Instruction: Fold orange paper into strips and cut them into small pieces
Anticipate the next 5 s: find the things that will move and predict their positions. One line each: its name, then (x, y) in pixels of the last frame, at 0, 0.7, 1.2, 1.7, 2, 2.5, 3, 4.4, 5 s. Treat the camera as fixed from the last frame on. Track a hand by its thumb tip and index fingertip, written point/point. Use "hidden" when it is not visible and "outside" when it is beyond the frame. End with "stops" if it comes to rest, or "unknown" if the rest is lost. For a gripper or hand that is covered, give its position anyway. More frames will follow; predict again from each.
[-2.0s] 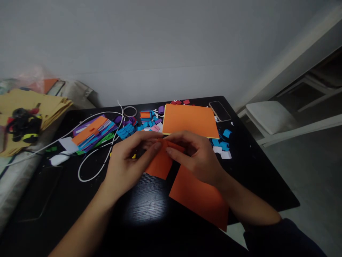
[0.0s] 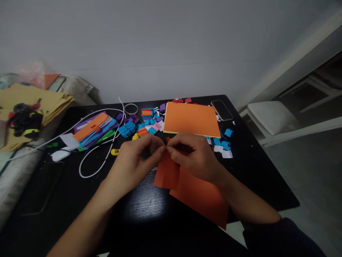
folded orange paper piece: (167, 166) (166, 169) (167, 167) (168, 151) (162, 161) (162, 158) (173, 138) (169, 136) (164, 146)
left hand: (165, 148)/(163, 152) (165, 149)/(164, 153) (166, 145)/(166, 151) (162, 143)/(160, 138) (159, 140)/(157, 137) (157, 141)/(156, 141) (166, 154)/(165, 137) (158, 144)/(159, 136) (166, 150)/(163, 142)
right hand: (168, 149)/(167, 154) (170, 150)/(170, 153) (167, 149)/(169, 152) (171, 139)/(164, 136) (174, 141)/(167, 148) (164, 148)/(165, 139) (181, 127)/(181, 117) (174, 133)/(178, 117) (176, 133)/(171, 127)

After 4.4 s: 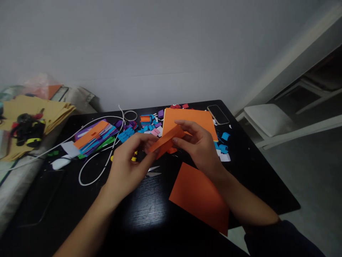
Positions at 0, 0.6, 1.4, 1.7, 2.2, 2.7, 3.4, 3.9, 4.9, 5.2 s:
folded orange paper piece: (166, 141) (162, 151) (172, 175) (172, 172) (170, 169) (167, 158) (178, 177) (181, 173) (179, 174) (174, 174)
left hand: (156, 149)/(157, 141) (164, 155)/(161, 148) (159, 157)/(169, 151) (159, 157)/(164, 150) (159, 157)/(163, 150) (166, 162)/(165, 157) (162, 160)/(166, 157) (159, 161)/(164, 158) (160, 166)/(164, 161) (157, 166)/(162, 162)
right hand: (171, 139)/(174, 123) (174, 139)/(168, 133) (167, 153)/(164, 147) (170, 151)/(165, 147) (173, 146)/(166, 146) (169, 163)/(165, 157) (172, 165)/(178, 167) (173, 162)/(182, 163) (172, 165)/(172, 160) (173, 166)/(172, 160)

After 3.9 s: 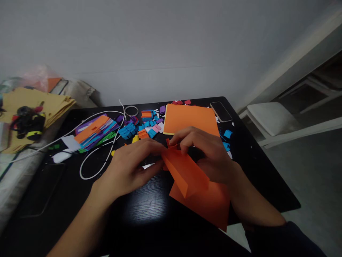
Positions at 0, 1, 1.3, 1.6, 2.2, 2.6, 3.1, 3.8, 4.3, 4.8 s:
folded orange paper piece: (183, 170) (181, 171) (176, 171) (176, 171) (174, 173) (172, 174) (176, 167) (171, 169) (177, 173) (174, 169)
left hand: (161, 157)/(165, 154) (161, 162)/(166, 158) (159, 162)/(164, 158) (161, 163)/(166, 159) (161, 165)/(166, 164) (159, 165)/(165, 164) (159, 162)/(166, 159) (158, 163)/(167, 157) (160, 163)/(169, 157) (158, 165)/(162, 164)
right hand: (175, 159)/(184, 159) (173, 161)/(174, 156) (175, 162)/(174, 156) (176, 161)/(172, 159) (176, 162)/(175, 166) (175, 165)/(173, 165) (172, 160)/(174, 159) (174, 161)/(167, 151) (173, 162)/(172, 158) (172, 165)/(178, 161)

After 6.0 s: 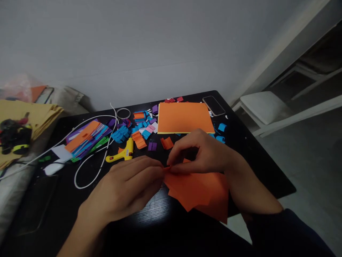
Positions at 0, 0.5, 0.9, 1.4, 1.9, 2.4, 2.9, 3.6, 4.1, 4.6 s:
folded orange paper piece: (184, 186) (184, 189) (178, 186) (165, 168) (156, 143) (157, 141) (156, 140) (157, 142) stops
left hand: (159, 177)/(165, 178) (157, 175)/(163, 176) (155, 175)/(164, 176) (148, 165)/(153, 164) (156, 147)/(153, 149) (157, 144)/(148, 148) (156, 145)/(146, 149) (158, 148)/(145, 151) (156, 146)/(148, 148) (159, 148)/(148, 151)
right hand: (170, 174)/(169, 167) (166, 175)/(166, 171) (169, 162)/(165, 166) (166, 164)/(163, 158) (156, 154)/(160, 147) (157, 152)/(163, 142) (156, 150)/(165, 141) (157, 152)/(164, 140) (157, 150)/(165, 141) (157, 150)/(162, 145)

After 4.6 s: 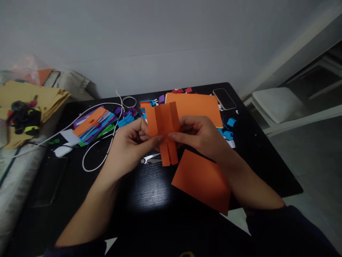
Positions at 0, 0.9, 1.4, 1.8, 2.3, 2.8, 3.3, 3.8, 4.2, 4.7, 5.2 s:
left hand: (167, 137)/(155, 139) (167, 138)/(152, 140) (166, 139)/(152, 141) (166, 139)/(158, 130) (165, 139)/(157, 131) (165, 140)/(159, 130) (168, 143)/(163, 126) (168, 144)/(161, 129) (169, 142)/(161, 128) (163, 137)/(159, 126) (168, 141)/(160, 126)
right hand: (166, 138)/(170, 134) (166, 142)/(169, 134) (166, 147)/(168, 134) (165, 142)/(169, 132) (168, 140)/(171, 135) (168, 142)/(169, 134) (167, 145)/(169, 136) (169, 143)/(167, 134) (167, 142)/(163, 133) (166, 139)/(163, 135) (166, 137)/(164, 135)

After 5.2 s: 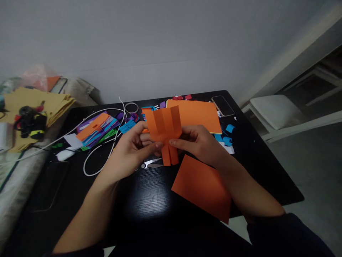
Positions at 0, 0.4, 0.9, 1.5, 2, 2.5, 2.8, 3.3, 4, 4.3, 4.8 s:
folded orange paper piece: (166, 133) (167, 132) (159, 135) (163, 146) (163, 147) (163, 146) (164, 147) (161, 150) (158, 152) (164, 132) (174, 132)
left hand: (168, 146)/(161, 132) (155, 138)/(155, 126) (169, 145)/(160, 134) (160, 139)/(158, 129) (153, 138)/(159, 138) (159, 142)/(161, 136) (161, 141)/(162, 140) (155, 137)/(154, 141) (152, 133)/(150, 140) (146, 125)/(150, 125) (166, 137)/(163, 135)
right hand: (167, 143)/(165, 141) (168, 141)/(167, 139) (168, 140)/(173, 135) (170, 137)/(169, 133) (175, 136)/(171, 135) (167, 141)/(169, 136) (166, 145)/(168, 136) (168, 142)/(169, 143) (166, 152)/(167, 147) (170, 134)/(177, 127) (164, 142)/(168, 124)

